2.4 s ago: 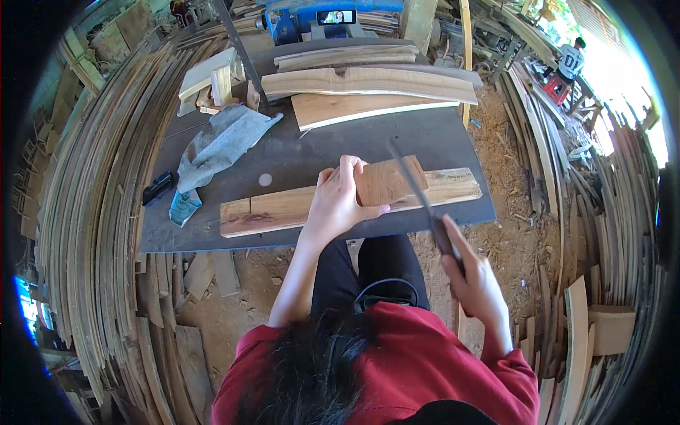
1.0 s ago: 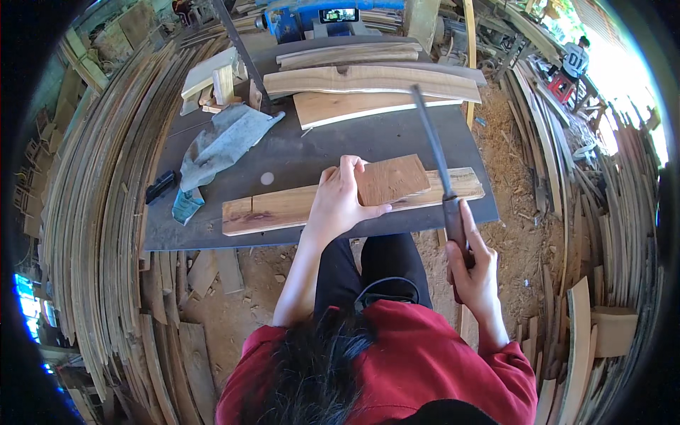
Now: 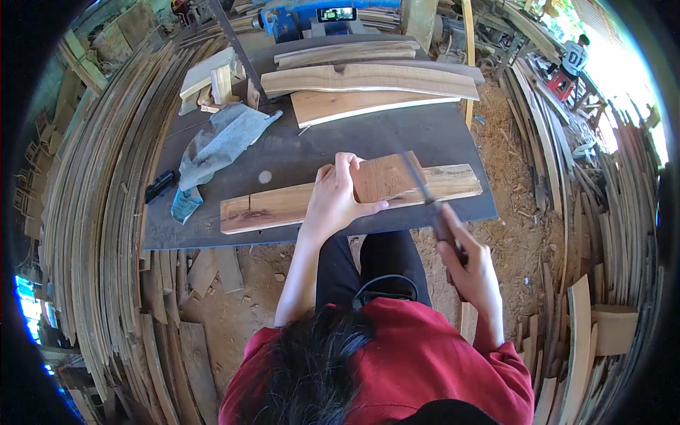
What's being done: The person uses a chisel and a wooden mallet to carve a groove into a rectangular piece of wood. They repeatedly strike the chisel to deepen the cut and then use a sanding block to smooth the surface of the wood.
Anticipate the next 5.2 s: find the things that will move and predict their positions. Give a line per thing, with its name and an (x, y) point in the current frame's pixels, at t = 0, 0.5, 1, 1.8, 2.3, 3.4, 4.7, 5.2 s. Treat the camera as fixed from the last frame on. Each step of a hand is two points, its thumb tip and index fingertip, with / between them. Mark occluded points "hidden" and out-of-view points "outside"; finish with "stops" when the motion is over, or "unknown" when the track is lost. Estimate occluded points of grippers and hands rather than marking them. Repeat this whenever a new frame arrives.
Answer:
chisel with brown wooden handle: (433, 208) (451, 200) (426, 218) (435, 209) (433, 210) (423, 217) (416, 222) (434, 217)
right hand: (440, 254)/(446, 211) (448, 258)/(464, 208) (436, 263)/(443, 220) (439, 258)/(452, 215) (437, 265)/(443, 225) (432, 268)/(439, 231) (431, 267)/(433, 242) (441, 266)/(439, 245)

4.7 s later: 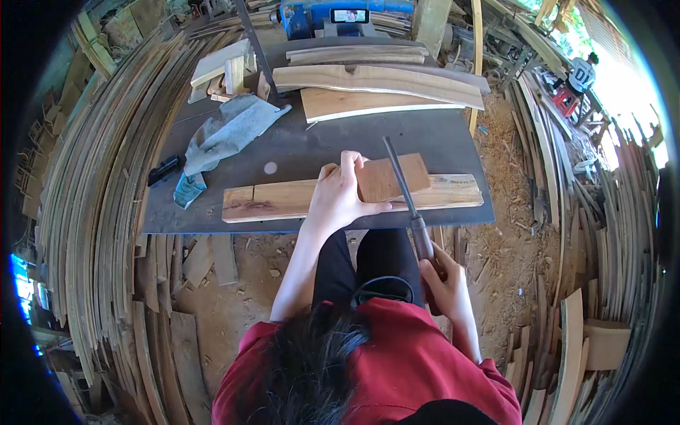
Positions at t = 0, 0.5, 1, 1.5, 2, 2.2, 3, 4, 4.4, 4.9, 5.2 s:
chisel with brown wooden handle: (416, 221) (434, 217) (463, 214) (425, 224) (446, 219) (443, 217) (436, 222) (427, 222) (439, 222) (426, 224) (438, 222)
right hand: (429, 266)/(432, 241) (439, 264)/(438, 245) (463, 263)/(461, 244) (439, 266)/(434, 256) (446, 268)/(437, 248) (441, 260)/(433, 247) (442, 265)/(434, 253) (439, 263)/(433, 263) (446, 263)/(438, 259) (441, 263)/(441, 277) (448, 258)/(447, 272)

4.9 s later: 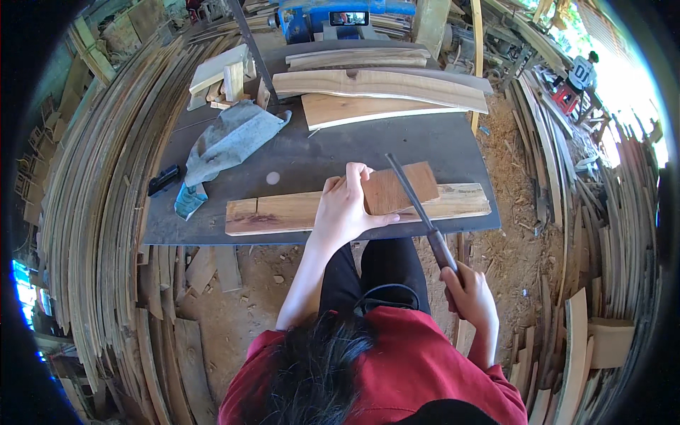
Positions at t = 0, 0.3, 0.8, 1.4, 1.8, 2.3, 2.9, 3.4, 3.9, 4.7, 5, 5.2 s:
chisel with brown wooden handle: (432, 233) (444, 230) (461, 225) (436, 234) (449, 231) (472, 219) (453, 223) (444, 223) (454, 225) (452, 224) (433, 232) (424, 229)
small reddish-brown wood block: (399, 188) (398, 188) (399, 187) (399, 188) (398, 187) (398, 186) (398, 186) (398, 185) (398, 186) (384, 175) (268, 146) (193, 129)
left hand: (398, 219)/(363, 178) (398, 218)/(363, 177) (399, 218)/(364, 177) (399, 218)/(363, 175) (399, 218)/(363, 175) (398, 216)/(363, 175) (399, 216)/(362, 174) (399, 216)/(363, 175) (398, 217)/(363, 176) (383, 198)/(349, 164) (280, 160)/(232, 146) (204, 132)/(170, 144)
right hand: (448, 272)/(448, 285) (455, 267)/(453, 280) (466, 262)/(460, 277) (451, 270)/(448, 283) (465, 263)/(465, 279) (472, 251)/(464, 268) (465, 256)/(466, 272) (461, 261)/(461, 276) (466, 260)/(467, 274) (466, 262)/(467, 280) (451, 267)/(458, 279) (446, 262)/(450, 275)

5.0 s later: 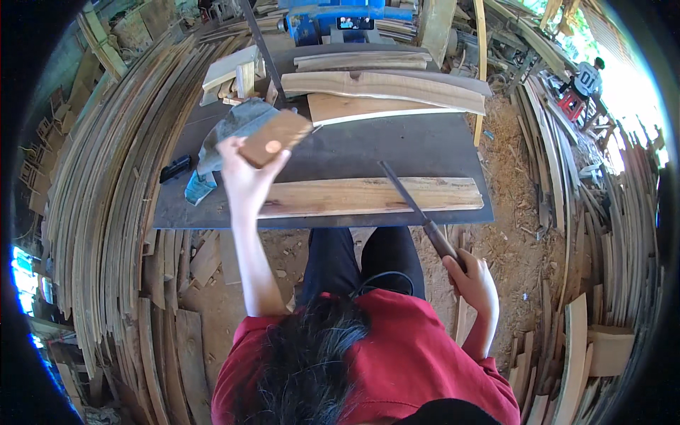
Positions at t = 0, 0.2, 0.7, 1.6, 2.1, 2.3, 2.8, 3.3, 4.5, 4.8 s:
chisel with brown wooden handle: (427, 224) (419, 221) (424, 220) (372, 205) (370, 206) (369, 207) (370, 208) (372, 208) (373, 207) (372, 200)
small reddish-brown wood block: (275, 138) (206, 122) (215, 115) (210, 128) stops
thick wooden stick (mallet): (361, 65) (361, 65) (361, 65) (361, 65) (361, 65) (361, 65) (361, 65) (361, 65) (377, 53) (470, 65)
left hand: (285, 151)/(242, 138) (216, 125)/(184, 135) (218, 113)/(206, 107) (408, 223)/(397, 197) (407, 218)/(395, 191) (408, 217)/(395, 192) (408, 217)/(394, 192) (410, 217)/(395, 194) (410, 214)/(396, 191) (408, 212)/(394, 190)
right hand: (444, 258)/(451, 270) (439, 253)/(444, 267) (451, 245)/(458, 249) (427, 140)/(436, 137) (402, 110)/(411, 78) (404, 117)/(413, 85) (403, 115)/(412, 85) (401, 66)/(411, 53) (422, 54)/(435, 41) (525, 101)/(539, 94)

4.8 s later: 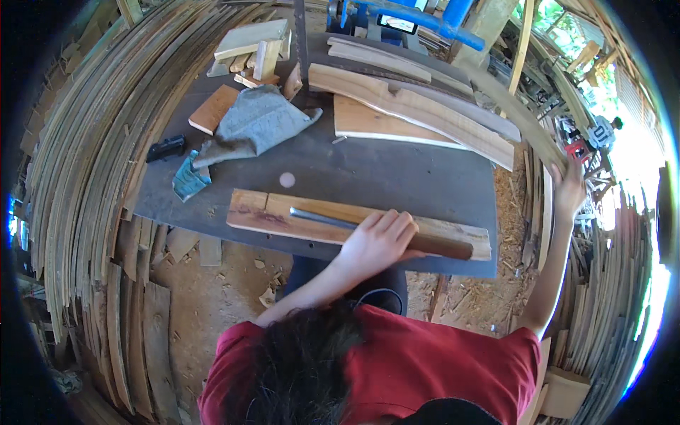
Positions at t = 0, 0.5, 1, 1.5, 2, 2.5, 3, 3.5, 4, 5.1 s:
chisel with brown wooden handle: (382, 233) (452, 261) (471, 243) (447, 239) (432, 239) (378, 213) (355, 207) (326, 203) (276, 178) (429, 247)
thick wooden stick (mallet): (517, 115) (592, 322) (565, 360) (540, 312) (519, 287) (485, 270) (523, 278) (532, 266) (506, 251) (551, 324)
left hand: (417, 253)/(409, 229) (476, 284)/(478, 260) (496, 262)/(486, 248) (475, 255)/(463, 242) (453, 252)/(445, 234) (406, 226)/(397, 211) (380, 219)/(374, 201) (354, 214)/(346, 198) (320, 194)/(314, 176) (455, 263)/(448, 252)
right hand: (554, 162)/(568, 159) (582, 332)/(576, 312) (553, 358)/(556, 340) (506, 327)/(508, 317) (468, 336)/(485, 311) (447, 331)/(464, 307) (462, 314)/(485, 296) (465, 300)/(491, 278) (458, 288)/(480, 266) (491, 342)/(508, 328)

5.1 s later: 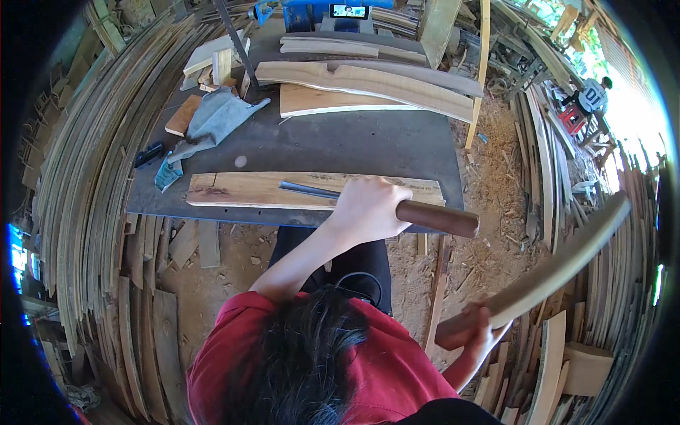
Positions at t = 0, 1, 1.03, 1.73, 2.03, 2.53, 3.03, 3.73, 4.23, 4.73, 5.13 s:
chisel with brown wooden handle: (378, 205) (302, 183) (296, 181) (272, 179) (260, 180) (307, 213) (380, 233) (330, 210) (293, 200) (258, 190) (230, 186)
thick wooden stick (mallet): (543, 282) (417, 222) (415, 223) (436, 207) (462, 203) (458, 206) (547, 288) (516, 271) (480, 251) (380, 222) (347, 211)
left hand: (410, 220)/(400, 209) (328, 188)/(322, 182) (324, 185)/(316, 179) (295, 186)/(288, 178) (282, 186)/(277, 178) (322, 219)/(331, 211) (400, 250)/(398, 241) (356, 220)/(351, 212) (314, 208)/(313, 197) (284, 194)/(283, 181) (250, 190)/(247, 181)
right hand: (473, 310)/(495, 293) (399, 293)/(423, 267) (392, 297)/(411, 271) (374, 277)/(397, 251) (396, 264)/(422, 239) (409, 274)/(444, 242) (485, 308)/(507, 289) (437, 309)/(470, 288) (396, 301)/(425, 278) (368, 298)/(391, 273) (344, 288)/(364, 262)

